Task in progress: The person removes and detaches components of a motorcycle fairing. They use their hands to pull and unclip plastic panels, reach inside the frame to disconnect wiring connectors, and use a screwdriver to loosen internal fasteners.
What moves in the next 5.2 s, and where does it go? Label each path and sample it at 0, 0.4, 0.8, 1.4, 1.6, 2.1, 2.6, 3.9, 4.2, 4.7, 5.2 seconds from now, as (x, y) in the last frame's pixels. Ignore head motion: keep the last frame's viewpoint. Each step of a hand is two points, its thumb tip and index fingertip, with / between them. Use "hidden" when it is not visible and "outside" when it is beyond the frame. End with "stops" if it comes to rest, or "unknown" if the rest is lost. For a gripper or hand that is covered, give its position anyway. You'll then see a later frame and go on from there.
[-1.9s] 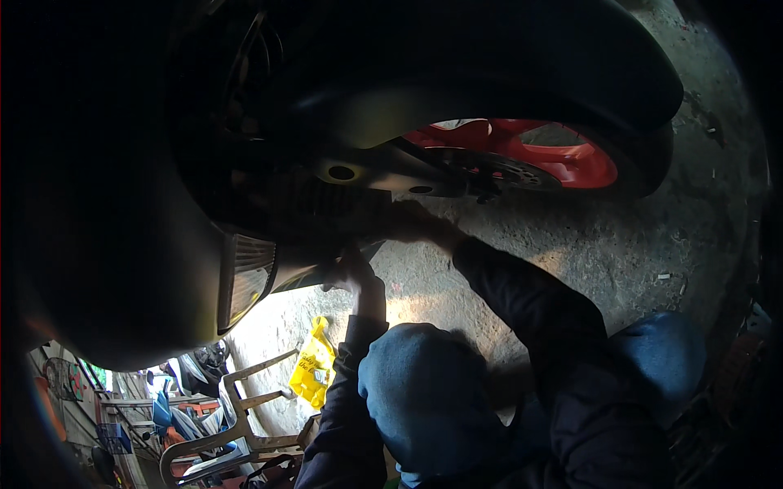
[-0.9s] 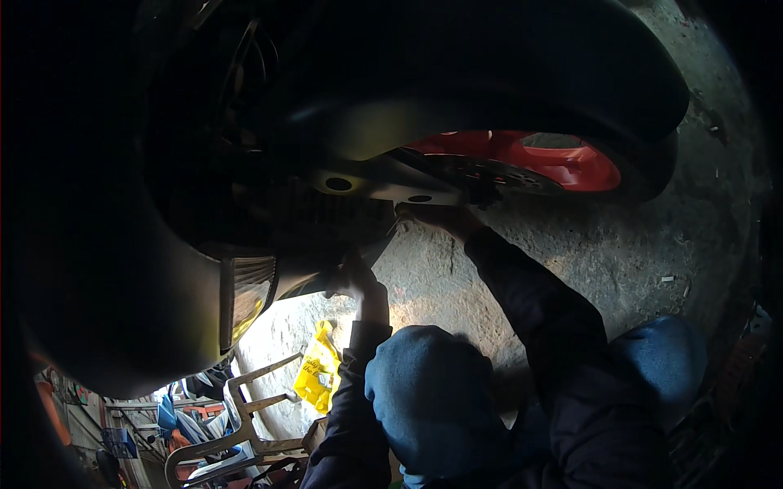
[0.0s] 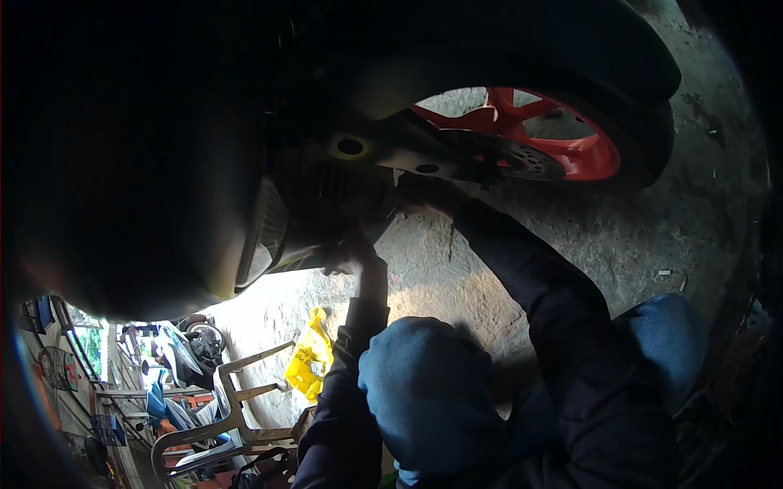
black fairing panel with red stripe: (226, 238) (203, 221) (201, 215) (203, 218) (207, 215) (199, 213) (249, 174) (330, 112) (314, 132) (204, 208) (220, 220)
green-handled screwdriver: hidden hidden hidden (436, 191) (442, 205) hidden hidden hidden hidden (348, 294) (394, 311)
left hand: (326, 225)/(320, 225) (324, 216)/(318, 216) (325, 214)/(319, 212) (326, 224)/(320, 219) (332, 219)/(324, 213) (344, 222)/(337, 216) (330, 260)/(328, 242) (315, 245)/(311, 238) (297, 255)/(285, 238) (203, 273)/(173, 252) (191, 288)/(174, 260)
right hand: (390, 207)/(390, 198) (382, 208)/(382, 195) (381, 206)/(382, 193) (383, 215)/(389, 206) (389, 211)/(399, 206) (381, 227)/(380, 208) (375, 225)/(383, 205) (361, 193)/(372, 176) (347, 216)/(370, 176) (306, 236)/(319, 215) (351, 222)/(373, 217)

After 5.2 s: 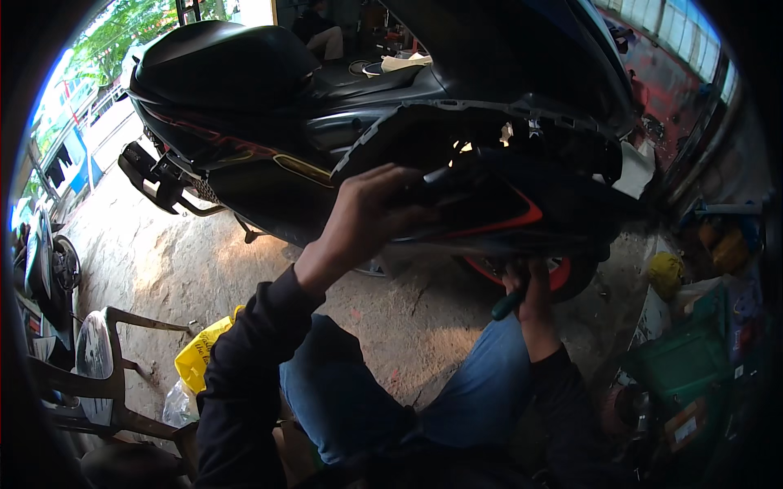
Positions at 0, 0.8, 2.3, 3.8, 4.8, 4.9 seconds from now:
black fairing panel with red stripe: (514, 210) (452, 199) (489, 256) (512, 285) (516, 277) (521, 279)
green-handled screwdriver: (511, 300) (394, 204) (439, 285) (466, 357) (534, 306) (530, 312)
left hand: (431, 213)/(426, 180) (343, 182)/(358, 134) (399, 296)/(402, 287) (418, 331)/(421, 318) (507, 252)/(518, 233) (511, 254)/(521, 235)
right hand: (537, 252)/(527, 255) (407, 216)/(383, 194) (449, 268)/(425, 242) (475, 324)/(461, 307) (540, 280)/(531, 265) (539, 283)/(531, 271)

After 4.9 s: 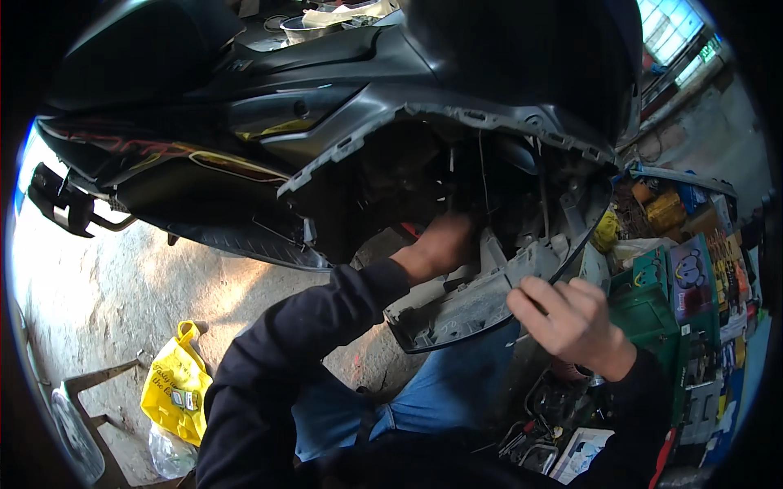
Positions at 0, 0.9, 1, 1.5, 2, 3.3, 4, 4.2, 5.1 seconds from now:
black fairing panel with red stripe: (499, 284) (517, 279) (518, 280) (513, 280) (510, 284) (506, 297) (510, 292) (509, 297) (504, 298)
green-handled screwdriver: (526, 334) (578, 269) (578, 271) (585, 269) (587, 272) (600, 269) (602, 269) (603, 269) (581, 254)
left hand: (476, 245)/(485, 225) (480, 253)/(484, 232) (477, 254)/(480, 234) (470, 257)/(480, 238) (475, 252)/(481, 234) (481, 255)/(475, 232) (500, 251)/(488, 241) (497, 249)/(492, 234) (490, 251)/(482, 235)
right hand: (532, 304)/(526, 294) (593, 275)/(589, 258) (592, 272)/(588, 258) (593, 273)/(590, 256) (598, 272)/(596, 255) (610, 264)/(601, 251) (612, 266)/(601, 251) (613, 265)/(601, 250) (599, 253)/(593, 246)

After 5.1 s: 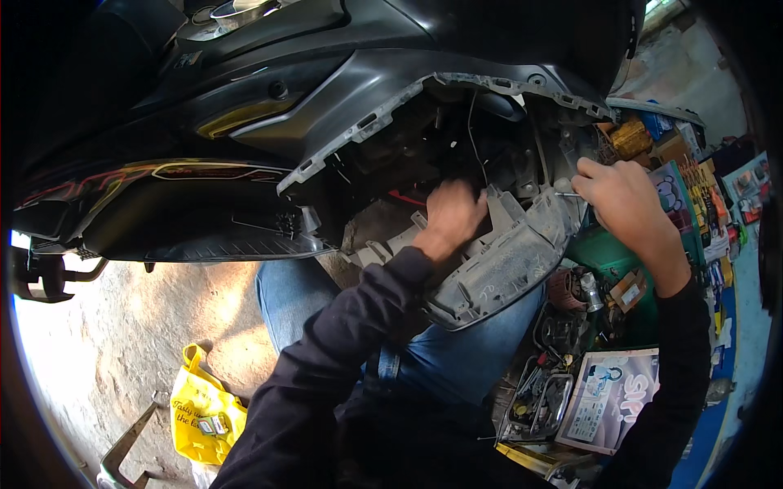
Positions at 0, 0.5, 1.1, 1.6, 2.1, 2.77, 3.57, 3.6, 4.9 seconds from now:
black fairing panel with red stripe: (508, 244) (495, 232) (505, 239) (508, 246) (510, 245) (506, 247) (497, 256) stops
green-handled screwdriver: (577, 196) (510, 158) (504, 181) (517, 184) (514, 179) (504, 186) (499, 192) (498, 192) (503, 200)
left hand: (481, 201)/(469, 186) (464, 199)/(465, 192) (470, 199)/(469, 186) (486, 202)/(479, 191) (473, 204)/(479, 188) (471, 204)/(481, 185) (475, 208)/(471, 190) stops
right hand: (594, 193)/(588, 187) (528, 173)/(510, 170) (525, 184)/(516, 180) (529, 196)/(518, 182) (530, 195)/(516, 179) (525, 191)/(520, 183) (518, 193)/(517, 191) (519, 193)/(518, 191) (518, 198)/(522, 197)

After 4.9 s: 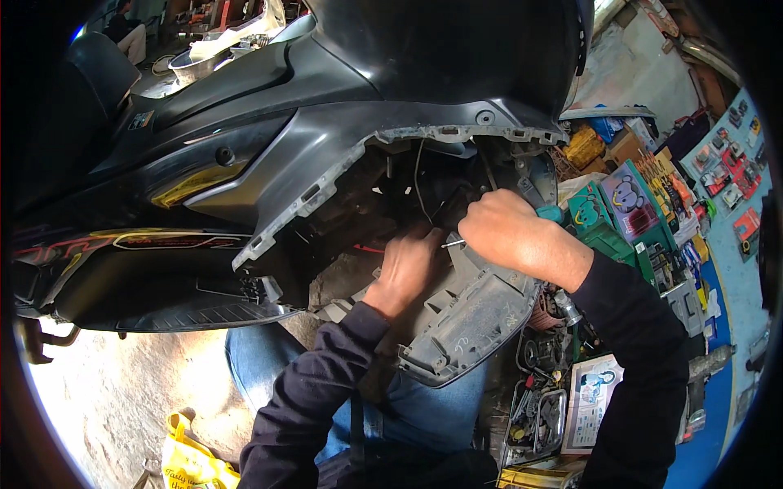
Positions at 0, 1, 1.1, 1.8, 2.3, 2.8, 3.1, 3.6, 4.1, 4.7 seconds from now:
black fairing panel with red stripe: (465, 300) (466, 297) (467, 298) (457, 286) (473, 285) (475, 286) (477, 285) stops
green-handled screwdriver: (464, 241) (461, 234) (466, 238) (540, 203) (572, 211) (570, 205) (578, 208) stops
right hand: (479, 237)/(483, 235) (484, 230)/(485, 227) (485, 233)/(486, 231) (535, 216)/(523, 209) (548, 240)/(551, 234) (548, 235)/(551, 230) (555, 236)/(559, 231) (560, 233)/(566, 231) stops

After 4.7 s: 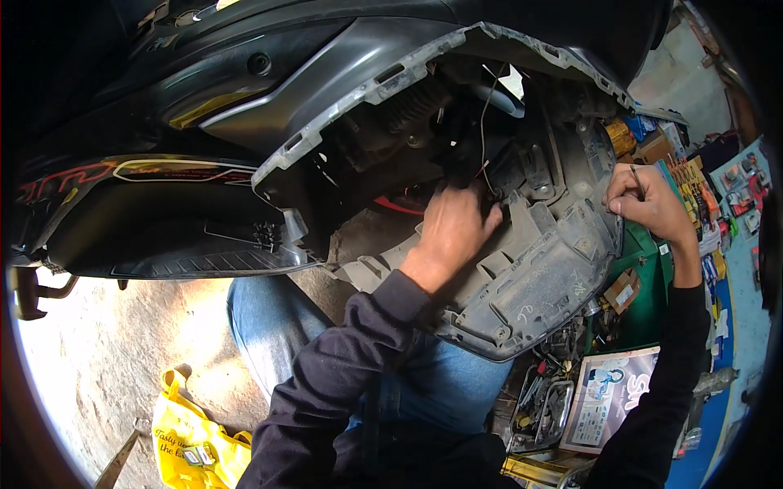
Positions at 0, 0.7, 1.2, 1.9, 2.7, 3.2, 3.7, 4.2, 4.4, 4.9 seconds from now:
black fairing panel with red stripe: (529, 257) (529, 258) (525, 257) (527, 260) (517, 260) (504, 260) stops
green-handled screwdriver: (639, 188) (632, 186) (627, 177) (628, 181) (506, 161) (486, 158) (477, 149) (483, 155) (483, 159) (505, 150)
thin gray wire with connector: (482, 137) (479, 135) (478, 134) (458, 144) (456, 143) (451, 142) (446, 130) (448, 134) (452, 140) (466, 129)
small white bulb socket: hidden hidden hidden (495, 193) (491, 189) (457, 190) (439, 194) (451, 193) (451, 193) (465, 200)
left hand: (493, 207)/(479, 198) (499, 203)/(488, 202) (495, 201)/(484, 200) (487, 209)/(475, 205) (487, 197)/(474, 201) (472, 199)/(464, 181) (444, 199)/(438, 180) (466, 210)/(453, 180) (471, 211)/(457, 177) (476, 213)/(465, 185)
right hand: (615, 206)/(618, 207) (607, 192)/(622, 199) (602, 186)/(617, 191) (603, 192)/(609, 192) (510, 182)/(495, 166) (495, 175)/(488, 169) (501, 165)/(490, 157) (504, 165)/(491, 157) (503, 170)/(490, 161) (521, 163)/(511, 154)

